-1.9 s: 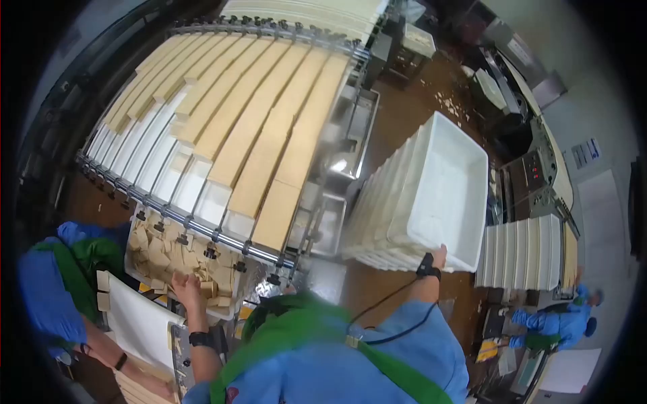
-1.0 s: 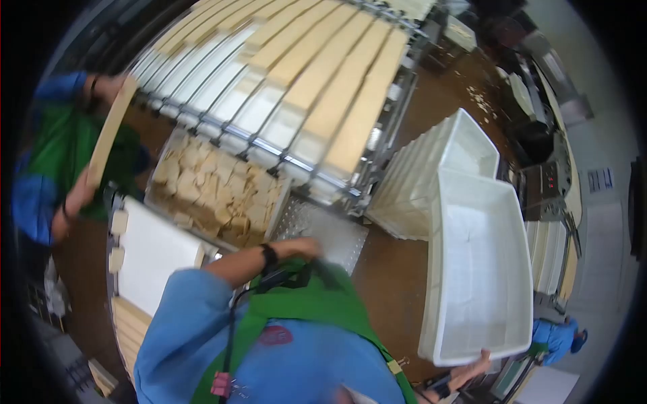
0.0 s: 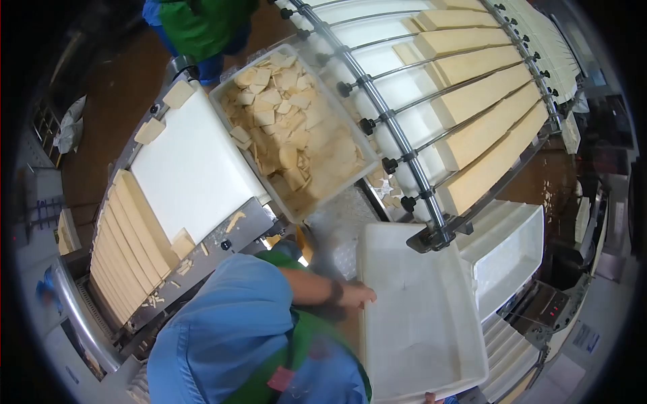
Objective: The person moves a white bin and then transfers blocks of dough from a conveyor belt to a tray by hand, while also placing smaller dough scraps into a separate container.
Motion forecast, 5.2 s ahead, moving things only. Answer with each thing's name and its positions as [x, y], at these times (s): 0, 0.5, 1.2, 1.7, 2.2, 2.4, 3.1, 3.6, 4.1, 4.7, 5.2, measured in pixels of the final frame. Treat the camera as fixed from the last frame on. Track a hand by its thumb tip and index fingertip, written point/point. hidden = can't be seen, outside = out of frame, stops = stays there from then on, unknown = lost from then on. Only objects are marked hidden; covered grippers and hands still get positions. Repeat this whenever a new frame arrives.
white plastic bin: [421, 313] [387, 259] [312, 149] [285, 115] [290, 126] [297, 132] [291, 137] [292, 136] [277, 93] stops
long dough block: hidden hidden [146, 221] [146, 221] [146, 221] [146, 221] [146, 221] [146, 221] [146, 221] [150, 210] [168, 198]
left hand: [373, 305]/[371, 302] [342, 273]/[334, 259] [324, 256]/[301, 231] [306, 223]/[308, 230] [284, 229]/[281, 228] [278, 218]/[278, 220] [294, 218]/[281, 216] [292, 219]/[280, 219] [192, 274]/[188, 283] [169, 253]/[150, 262] [179, 237]/[152, 239]
right hand: [404, 386]/[406, 381] [398, 342]/[399, 334] [373, 240]/[372, 235] [341, 185]/[342, 179] [328, 190]/[329, 188] [324, 182]/[323, 188] [334, 185]/[333, 192] [337, 179]/[336, 182] [280, 201]/[274, 197] [122, 189]/[116, 175] [136, 153]/[139, 137]

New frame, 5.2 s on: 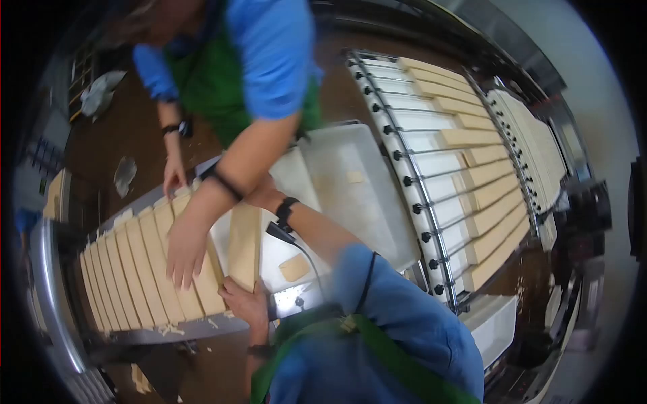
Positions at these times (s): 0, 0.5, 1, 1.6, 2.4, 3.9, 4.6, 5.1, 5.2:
long dough block: [244, 242] [308, 218] [434, 162] [439, 160] hidden hidden hidden hidden hidden
long dough block: [177, 260] [177, 260] [177, 260] [177, 260] [177, 260] [267, 234] [440, 188] [447, 184] [449, 183]
left hand: [257, 283]/[226, 277] [298, 261]/[275, 240] [425, 176]/[427, 149] [437, 173]/[435, 143] [405, 178]/[401, 156] [262, 277]/[230, 262] [426, 205]/[427, 175] [450, 195]/[445, 168] [452, 189]/[445, 164]
right hand: [234, 188]/[240, 174] [339, 185]/[351, 176] [461, 146]/[464, 149] [462, 149]/[470, 152] [424, 167]/[432, 150] [283, 196]/[285, 185] [469, 169]/[470, 171] [466, 170]/[474, 170] [466, 172]/[475, 169]

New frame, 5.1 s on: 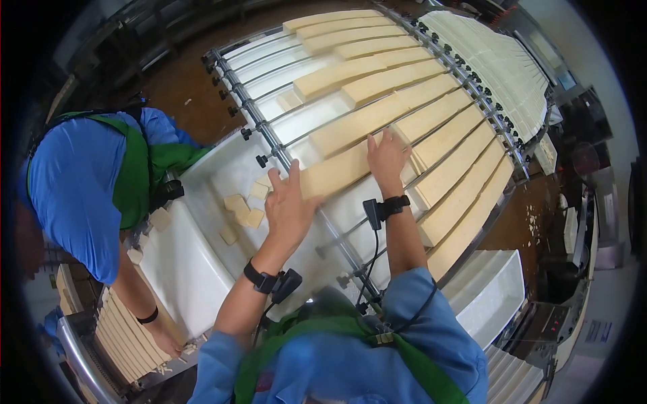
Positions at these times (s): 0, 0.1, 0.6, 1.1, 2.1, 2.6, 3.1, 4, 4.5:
long dough block: [339, 172] [341, 169] [358, 159] [358, 161] hidden hidden hidden [363, 162] [363, 162]
long dough block: [144, 320] [144, 320] [144, 320] [144, 320] [144, 320] [157, 302] [176, 287] [338, 221] [361, 202]
small dough scrap: hidden hidden [308, 181] [246, 254] hidden hidden hidden hidden hidden
left hand: [320, 201]/[298, 167] [325, 188]/[302, 159] [296, 186]/[291, 169] [240, 254]/[234, 240] [172, 347]/[159, 356] [169, 343]/[157, 349] [176, 330]/[154, 326] [303, 275]/[284, 239] [333, 226]/[318, 192]
right hand: [368, 139]/[386, 132] [367, 142]/[383, 131] [312, 190]/[317, 161] [307, 194]/[294, 177] [148, 282]/[136, 270] [125, 290]/[121, 279] [152, 257]/[154, 242] [385, 168]/[394, 167] [394, 159]/[410, 161]

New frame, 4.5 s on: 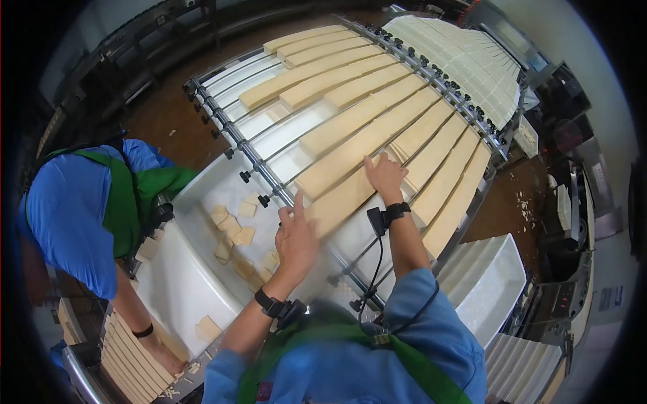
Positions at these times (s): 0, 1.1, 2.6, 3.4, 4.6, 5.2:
long dough block: [342, 202] hidden hidden [433, 162] hidden hidden
long dough block: [135, 355] [135, 355] [172, 304] [362, 236] [385, 210] hidden
left hand: [315, 223]/[297, 193] [179, 331]/[162, 329] [178, 337]/[156, 328] [334, 282]/[328, 256] [288, 278]/[277, 256] [171, 375]/[164, 385]
right hand: [367, 159]/[384, 159] [237, 232]/[227, 204] [171, 274]/[176, 258] [389, 188]/[400, 190] [345, 252]/[351, 223] [149, 335]/[133, 321]

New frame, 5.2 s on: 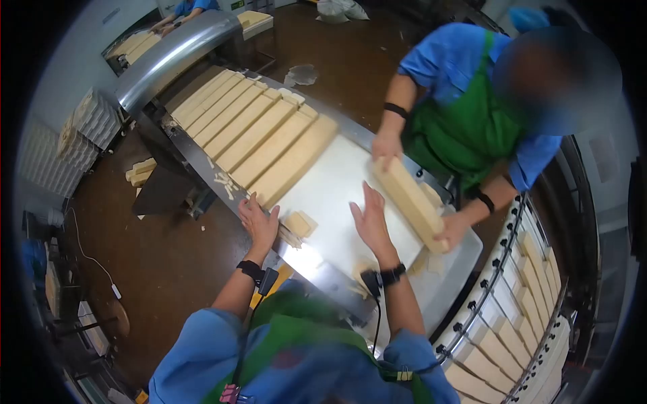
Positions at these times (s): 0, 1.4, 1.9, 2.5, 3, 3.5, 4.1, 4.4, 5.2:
long dough block: [294, 162] [337, 191] [385, 247] [434, 398] [448, 403] outside outside [451, 403] [451, 403]
long dough block: [256, 135] [256, 135] [256, 135] [256, 135] [256, 135] [256, 135] [256, 135] [256, 135] [293, 157]
small dough scrap: hidden hidden hidden hidden hidden [431, 397] [432, 359] hidden hidden
square dough scrap: hidden hidden hidden [414, 345] [414, 345] [414, 345] [414, 345] [422, 318] hidden
left hand: [276, 209]/[256, 194] [305, 209]/[300, 181] [343, 242]/[356, 212] outside/[439, 390] [436, 400]/[449, 389] [430, 392]/[449, 391] [427, 356]/[447, 347] [384, 294]/[395, 279] [271, 190]/[253, 170]
right hand: [354, 206]/[367, 184] [373, 176]/[390, 178] [417, 257]/[427, 264] outside/[458, 403] [447, 399]/[456, 403] [430, 396]/[446, 395] [424, 388]/[446, 386] [437, 370]/[459, 367] [310, 129]/[320, 117]

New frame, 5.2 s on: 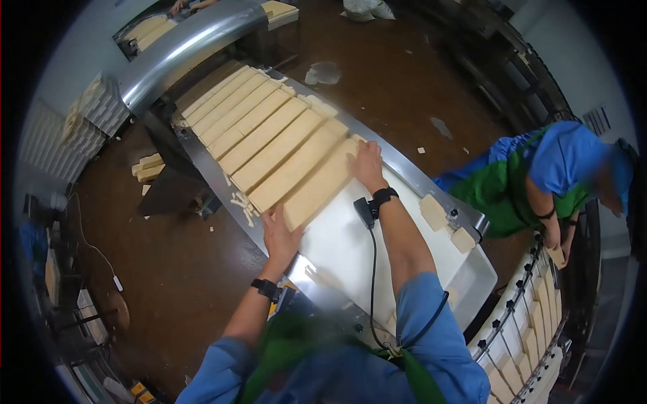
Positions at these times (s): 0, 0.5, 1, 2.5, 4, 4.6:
long dough block: [323, 184] [356, 216] [384, 266] outside hidden hidden
long dough block: [277, 151] [277, 151] [277, 151] [277, 151] [277, 151] [308, 178]
left hand: [301, 228]/[281, 204] [323, 239]/[314, 209] [365, 283]/[380, 259] outside [285, 237]/[264, 219] [289, 219]/[268, 196]
right hand: [348, 157]/[360, 143] [391, 194]/[405, 193] [434, 287]/[444, 294] outside [336, 253]/[346, 223] [329, 147]/[342, 133]

